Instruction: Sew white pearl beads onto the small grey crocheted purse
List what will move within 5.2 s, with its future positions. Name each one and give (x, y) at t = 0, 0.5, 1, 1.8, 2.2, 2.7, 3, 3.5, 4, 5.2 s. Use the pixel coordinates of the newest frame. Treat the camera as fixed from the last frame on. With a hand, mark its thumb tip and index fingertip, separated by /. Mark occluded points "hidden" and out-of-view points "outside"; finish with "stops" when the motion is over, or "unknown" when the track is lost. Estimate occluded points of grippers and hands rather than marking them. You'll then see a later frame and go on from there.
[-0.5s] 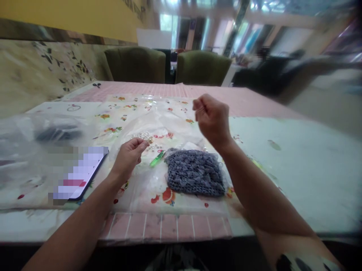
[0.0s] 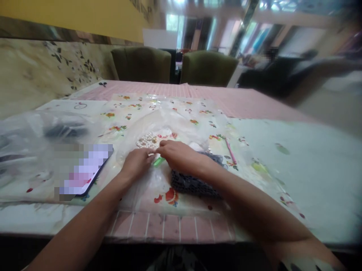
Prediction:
sewing needle with thin thread: (155, 152) hidden hidden (156, 143) stops
left hand: (154, 155)/(157, 154) (154, 156)/(158, 153) (154, 156)/(157, 153) (157, 144)/(156, 146) (155, 144)/(155, 143) stops
right hand: (167, 154)/(162, 159) (165, 146)/(163, 146) (165, 138)/(165, 143) (152, 139)/(157, 142) (150, 138)/(159, 147) (151, 138)/(156, 147) (152, 139)/(156, 148) (153, 136)/(157, 147) (152, 135)/(157, 147) (153, 140)/(157, 146)

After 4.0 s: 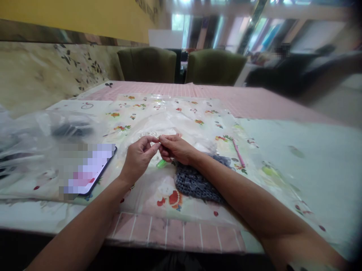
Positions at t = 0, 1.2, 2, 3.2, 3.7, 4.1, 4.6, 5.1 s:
right hand: (156, 136)/(161, 148) (156, 141)/(161, 147) (155, 143)/(164, 150) (157, 142)/(164, 150) (159, 140)/(164, 148) (157, 141)/(165, 148) stops

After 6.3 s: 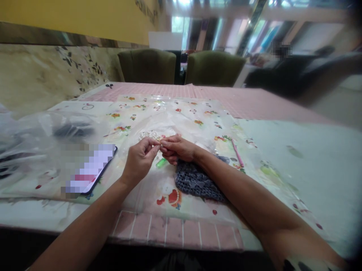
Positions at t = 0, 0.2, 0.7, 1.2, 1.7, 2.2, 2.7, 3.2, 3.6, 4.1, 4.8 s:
sewing needle with thin thread: (159, 144) (160, 145) (161, 146) (151, 139) (147, 141) (150, 141) (150, 141) (150, 141) (153, 141) (157, 141) (156, 141)
left hand: (159, 146)/(158, 148) (159, 146)/(159, 148) (160, 148)/(161, 149) (151, 145)/(149, 146) (148, 142)/(144, 149) (151, 141)/(149, 146) (151, 140)/(149, 146) (151, 140)/(148, 147) (154, 141)/(151, 147) (158, 142)/(157, 145) (157, 143)/(156, 147)
right hand: (160, 142)/(168, 150) (160, 143)/(167, 151) (162, 146)/(169, 154) (167, 137)/(174, 142) (168, 143)/(165, 145) (165, 147)/(161, 147) (160, 147)/(158, 147) (160, 145)/(158, 147) (162, 137)/(161, 140) (159, 139)/(160, 139) (154, 141)/(159, 142)

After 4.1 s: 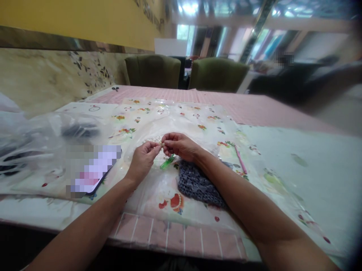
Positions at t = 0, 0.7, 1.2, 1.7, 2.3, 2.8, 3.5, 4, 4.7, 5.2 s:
sewing needle with thin thread: (161, 145) (160, 145) (159, 146) (159, 147) (158, 146) (157, 145) (158, 147) (157, 147) (122, 121) (125, 116)
left hand: (162, 145)/(161, 148) (161, 146)/(159, 150) (160, 147)/(157, 152) (159, 149)/(156, 152) (159, 148)/(155, 151) (159, 147)/(155, 149) (161, 147)/(156, 150) (158, 149)/(152, 151) (126, 120)/(123, 131) (123, 118)/(118, 120)
right hand: (164, 143)/(164, 143) (159, 144)/(163, 146) (157, 145)/(164, 146) (157, 147)/(164, 146) (158, 145)/(160, 149) (177, 140)/(179, 145) (170, 154)/(167, 156) (162, 149)/(163, 147) (164, 151)/(164, 148) (166, 149)/(165, 147)

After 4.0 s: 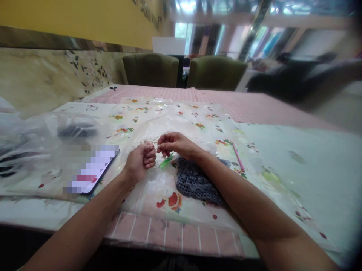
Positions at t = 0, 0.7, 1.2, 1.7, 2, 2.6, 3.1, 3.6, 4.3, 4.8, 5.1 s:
sewing needle with thin thread: (154, 146) (118, 120) (122, 116) (160, 133) (160, 141) (160, 144) stops
white pearl bead: (158, 149) (160, 148) (161, 145) (162, 141) (162, 142) (161, 144) (159, 145) (161, 144) (160, 143) stops
left hand: (155, 148)/(149, 151) (122, 120)/(119, 130) (120, 118)/(115, 120) (157, 131)/(152, 135) (163, 142)/(159, 146) (163, 145)/(159, 149) (161, 148)/(159, 151) (162, 145)/(160, 150) (162, 145)/(158, 150) (159, 147)/(155, 152) (159, 146)/(155, 151)

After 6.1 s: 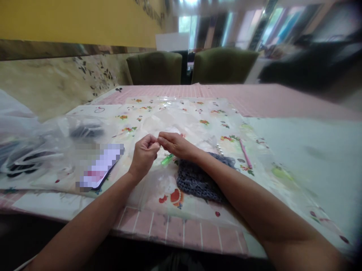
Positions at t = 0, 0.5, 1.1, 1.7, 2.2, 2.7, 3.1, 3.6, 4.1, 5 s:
sewing needle with thin thread: (158, 140) (159, 141) (158, 141) (157, 141) (163, 138) (159, 135) (156, 135) (156, 136) (158, 137) (180, 136)
left hand: (160, 144)/(155, 147) (159, 143)/(155, 147) (159, 144)/(155, 148) (156, 142)/(153, 146) (156, 146)/(155, 149) (155, 139)/(154, 146) (159, 136)/(157, 141) (158, 137)/(158, 142) (158, 138)/(159, 144) (161, 142)/(160, 151)
right hand: (155, 140)/(165, 146) (157, 135)/(165, 144) (156, 137)/(166, 145) (155, 134)/(162, 143) (164, 132)/(167, 137) (161, 127)/(161, 136) (156, 131)/(153, 136) (156, 134)/(155, 140) (158, 135)/(165, 142) (181, 135)/(181, 138)

